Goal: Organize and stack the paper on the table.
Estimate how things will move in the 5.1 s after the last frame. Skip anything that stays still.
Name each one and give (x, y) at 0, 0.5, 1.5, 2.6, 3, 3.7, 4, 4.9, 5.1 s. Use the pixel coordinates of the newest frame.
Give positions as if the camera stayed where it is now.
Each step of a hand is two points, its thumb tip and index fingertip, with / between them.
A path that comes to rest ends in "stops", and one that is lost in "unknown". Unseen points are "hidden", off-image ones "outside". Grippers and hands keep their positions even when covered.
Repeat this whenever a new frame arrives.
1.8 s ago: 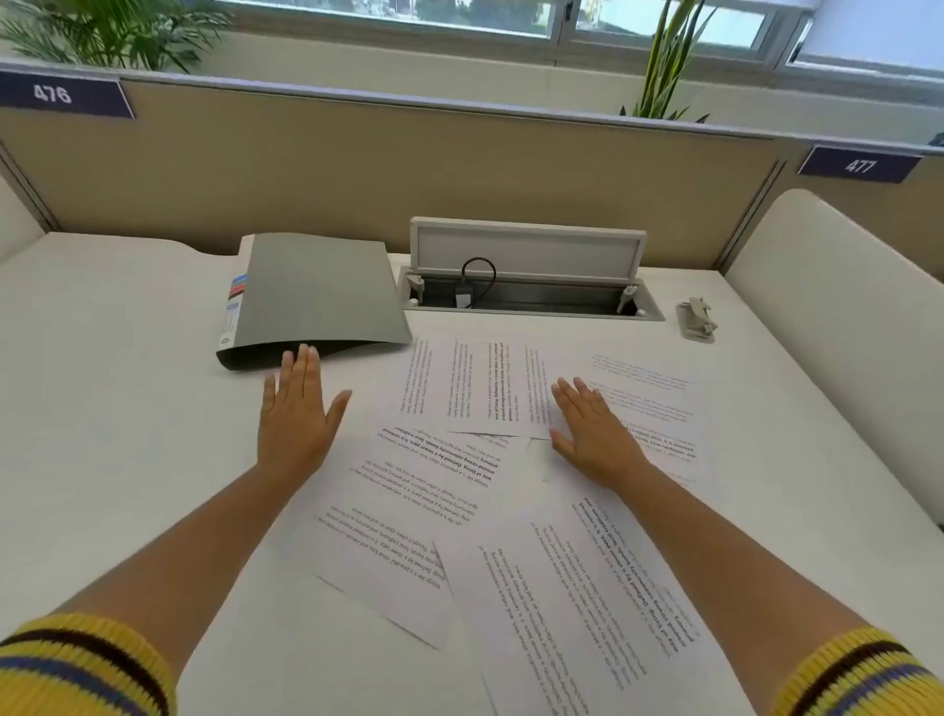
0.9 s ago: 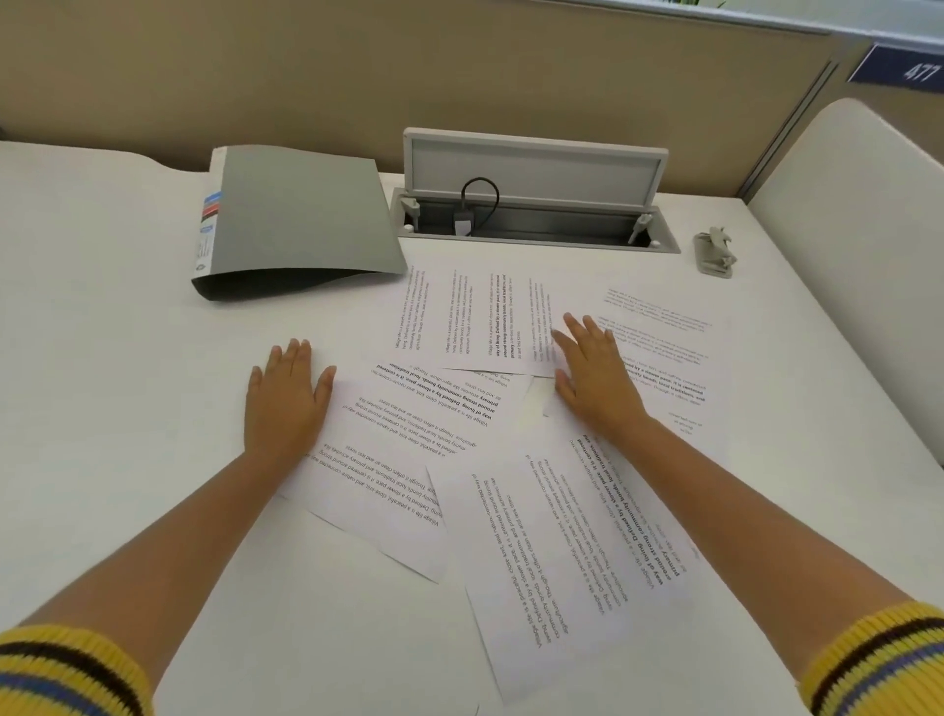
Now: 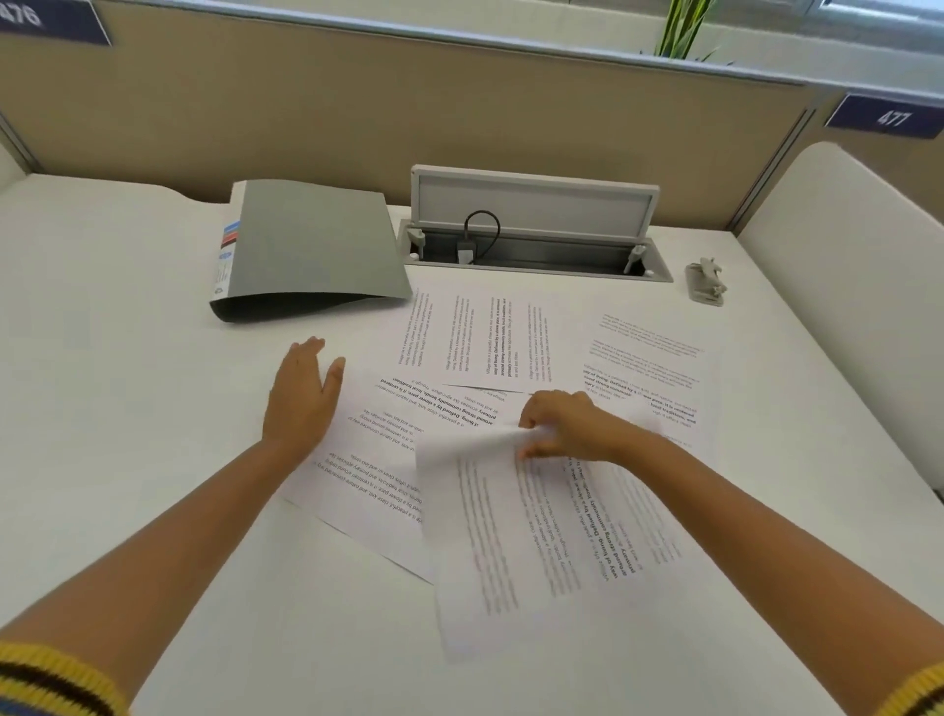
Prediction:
printed paper sheet: (546, 524) (496, 401) (465, 462) (462, 464) (423, 581) hidden hidden hidden hidden
printed paper sheet: (643, 376) (643, 376) (645, 391) (582, 350) (462, 454) (474, 315) (466, 299) (443, 324) (415, 348)
left hand: (335, 359)/(321, 338) (374, 335)/(394, 346) (376, 411)/(387, 419) (370, 404)/(390, 419) (373, 388)/(393, 414) (386, 293)/(399, 273) (350, 290)/(370, 270) (349, 384)/(350, 367) (342, 409)/(345, 395)
right hand: (513, 452)/(521, 435) (551, 330)/(548, 340) (579, 453)/(637, 409) (603, 451)/(606, 402) (490, 554)/(488, 477) (567, 354)/(592, 310) (566, 348)/(569, 342) (550, 363)/(546, 356) (558, 385)/(552, 365)

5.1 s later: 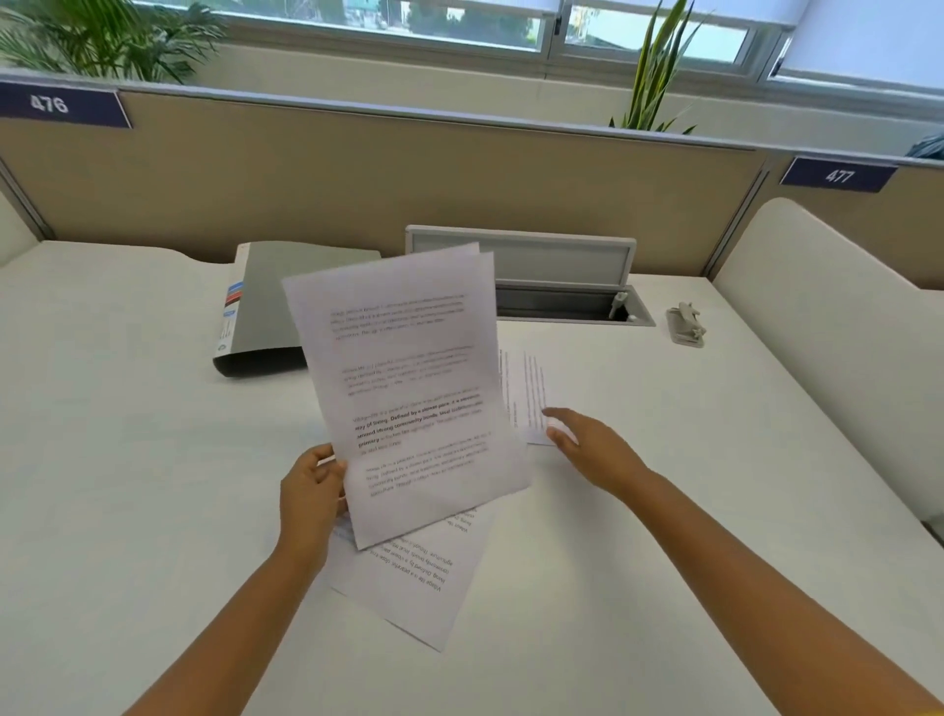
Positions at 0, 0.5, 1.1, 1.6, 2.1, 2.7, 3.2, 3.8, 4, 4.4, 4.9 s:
printed paper sheet: (413, 399) (417, 436) (423, 438) (427, 447) (355, 499) hidden hidden hidden hidden hidden hidden
printed paper sheet: (524, 391) (542, 375) (590, 413) (485, 370) (435, 438) (472, 449) (499, 398) (523, 393) (527, 369) (572, 374) (523, 308)
left hand: (342, 460)/(345, 446) (337, 472)/(342, 460) (341, 475)/(343, 463) (348, 477)/(352, 463) (356, 459)/(359, 464) (378, 445)/(386, 433) (393, 382)/(383, 359) (426, 344)/(403, 314) (435, 317)/(418, 286) (456, 396)/(441, 367) (431, 354)/(415, 342)
right hand: (551, 429)/(545, 409) (565, 486)/(577, 477) (554, 529)/(557, 471) (520, 444)/(511, 435) (388, 515)/(401, 463) (531, 434)/(527, 428) (559, 384)/(556, 364) (568, 344)/(577, 319) (598, 317)/(592, 300) (545, 391)/(551, 377) (560, 372)/(581, 345)

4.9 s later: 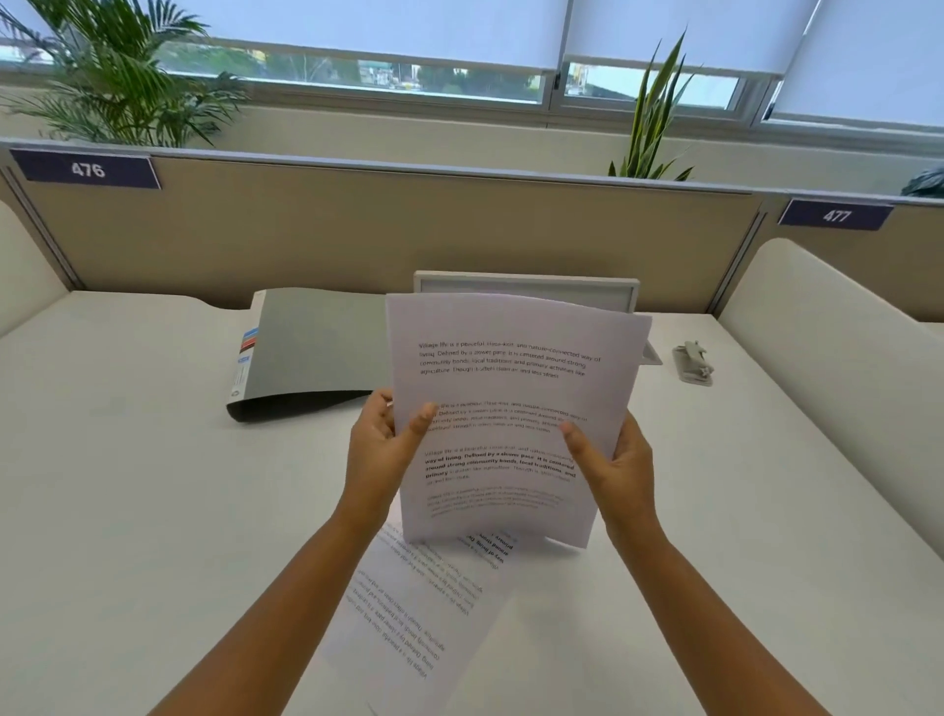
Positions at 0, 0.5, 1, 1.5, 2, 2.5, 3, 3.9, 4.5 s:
printed paper sheet: (506, 421) (506, 420) (404, 458) (402, 514) (417, 489) (415, 500) (414, 507) (410, 537) (388, 537)
printed paper sheet: (416, 598) (416, 598) (416, 598) (449, 616) (509, 550) (556, 507) (542, 376) (489, 509) (465, 533)
left hand: (436, 408)/(421, 393) (426, 460)/(433, 455) (329, 483)/(336, 469) (325, 527)/(325, 513) (350, 507)/(353, 494) (342, 508)/(341, 495) (342, 511)/(348, 502) (352, 514)/(358, 506) (361, 511)/(366, 520)
right hand: (564, 421)/(584, 394) (574, 489)/(575, 475) (551, 480)/(563, 466) (510, 533)/(533, 498) (543, 521)/(538, 511) (638, 397)/(632, 409) (643, 407)/(636, 397) (532, 513)/(528, 505) (508, 525)/(546, 489)

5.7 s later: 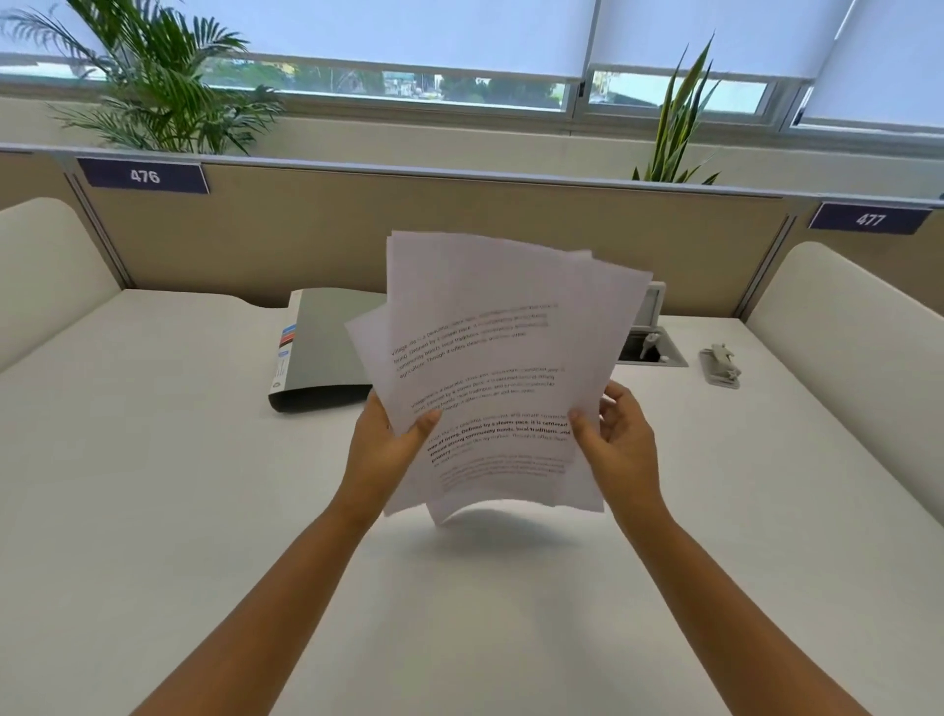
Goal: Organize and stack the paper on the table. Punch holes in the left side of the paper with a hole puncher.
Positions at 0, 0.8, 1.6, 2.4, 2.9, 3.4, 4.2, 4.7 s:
printed paper sheet: (499, 387) (510, 424) (502, 433) (522, 500) (537, 489) (555, 468) (560, 463) (557, 492)
gray hole puncher: (720, 365) (720, 365) (720, 365) (720, 365) (720, 365) (720, 365) (720, 378) (659, 445)
left hand: (443, 402)/(420, 373) (459, 365)/(454, 352) (423, 485)/(426, 485) (435, 520)/(439, 529) (458, 506)/(459, 511) (478, 487)/(485, 498) (484, 479)/(489, 491) (482, 509)/(485, 527)
right hand: (569, 406)/(584, 381) (573, 366)/(595, 346) (578, 498)/(582, 458) (602, 531)/(601, 514) (639, 472)/(639, 472) (694, 382)/(713, 376) (709, 386)/(732, 388) (669, 466)/(663, 428)

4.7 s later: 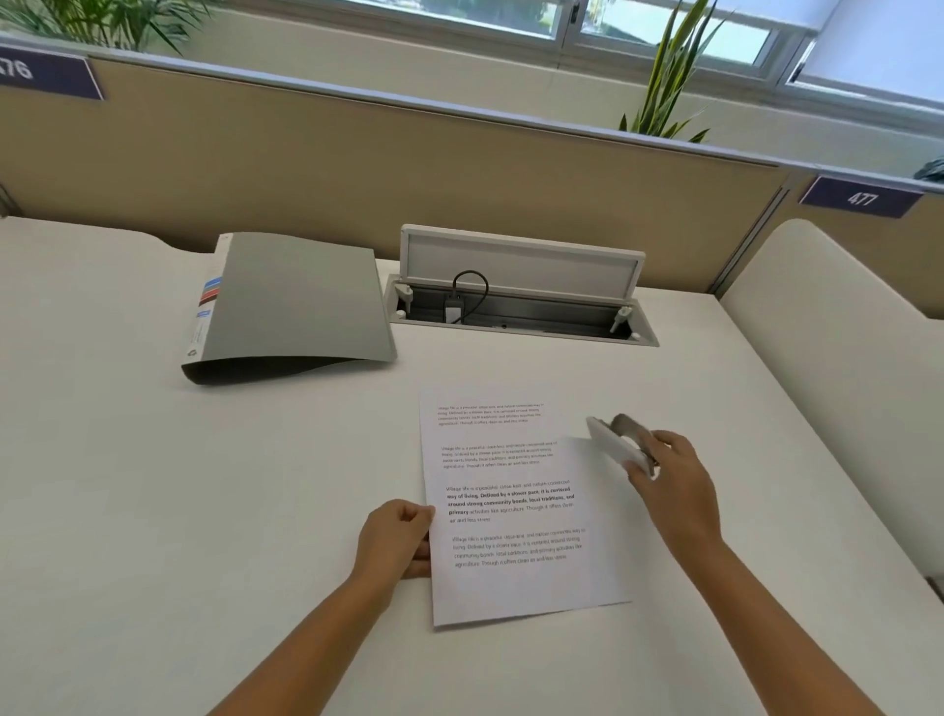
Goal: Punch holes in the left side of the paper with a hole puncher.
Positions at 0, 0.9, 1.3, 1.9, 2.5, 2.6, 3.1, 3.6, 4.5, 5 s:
printed paper sheet: (510, 496) (505, 503) (505, 503) (505, 503) (505, 503) (505, 503) (505, 503) (508, 503) (530, 501) (512, 507)
gray hole puncher: (624, 443) (417, 544) (446, 537) (433, 538) (389, 550) (397, 552) (405, 551) (411, 551) (397, 534) (395, 543)
left hand: (427, 508)/(430, 527) (417, 490)/(436, 525) (425, 495)/(425, 525) (398, 489)/(424, 522) (392, 507)/(402, 511) (399, 508)/(408, 511) (415, 507)/(420, 507) (420, 506)/(427, 508) (387, 493)/(403, 494) (390, 503)/(412, 505)
right hand: (632, 465)/(630, 424) (431, 574)/(429, 570) (565, 516)/(573, 501) (453, 518)/(436, 488) (433, 556)/(455, 497) (516, 519)/(554, 477) (549, 533)/(621, 490) (547, 536)/(588, 506) (637, 533)/(611, 492) (630, 516)/(598, 484)

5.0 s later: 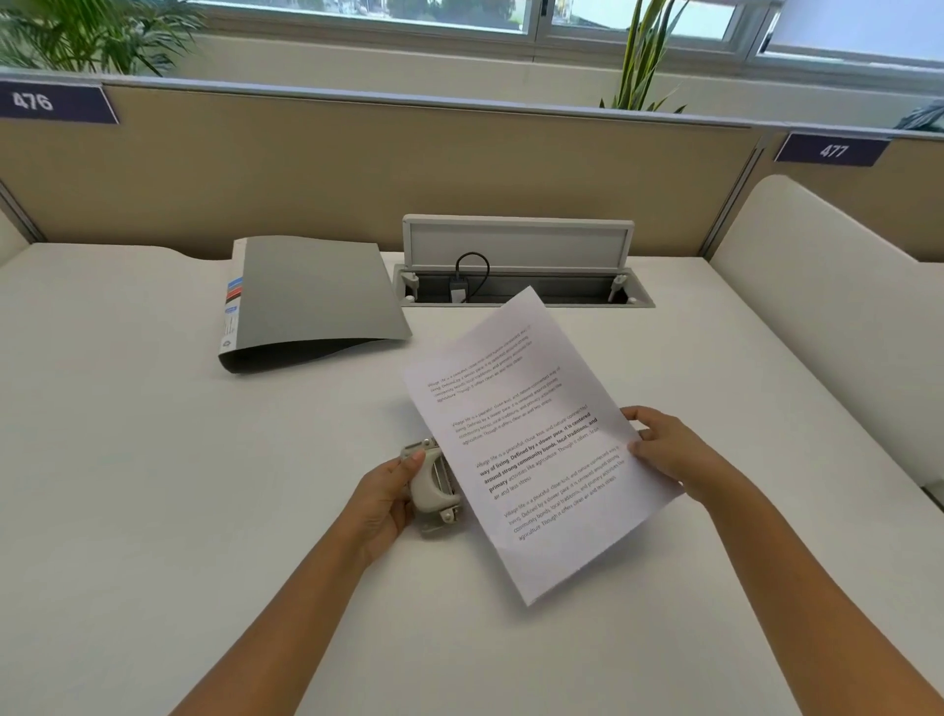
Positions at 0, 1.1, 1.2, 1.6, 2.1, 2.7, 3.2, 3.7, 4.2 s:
printed paper sheet: (534, 443) (528, 450) (529, 440) (514, 436) (518, 463) (514, 454) (514, 483) stops
left hand: (424, 452)/(443, 455) (419, 448)/(439, 449) (423, 450)/(442, 452) (432, 454)/(450, 461) (412, 440)/(432, 442) (422, 446)/(437, 452) (427, 436)/(403, 456) (422, 403)/(393, 408) (445, 414)/(410, 392)
right hand: (641, 447)/(609, 423) (635, 472)/(602, 440) (633, 465)/(603, 431) (626, 441)/(587, 415) (628, 477)/(592, 449) (619, 482)/(590, 452) (610, 478)/(597, 466) (597, 464)/(600, 459) (602, 462)/(606, 471)

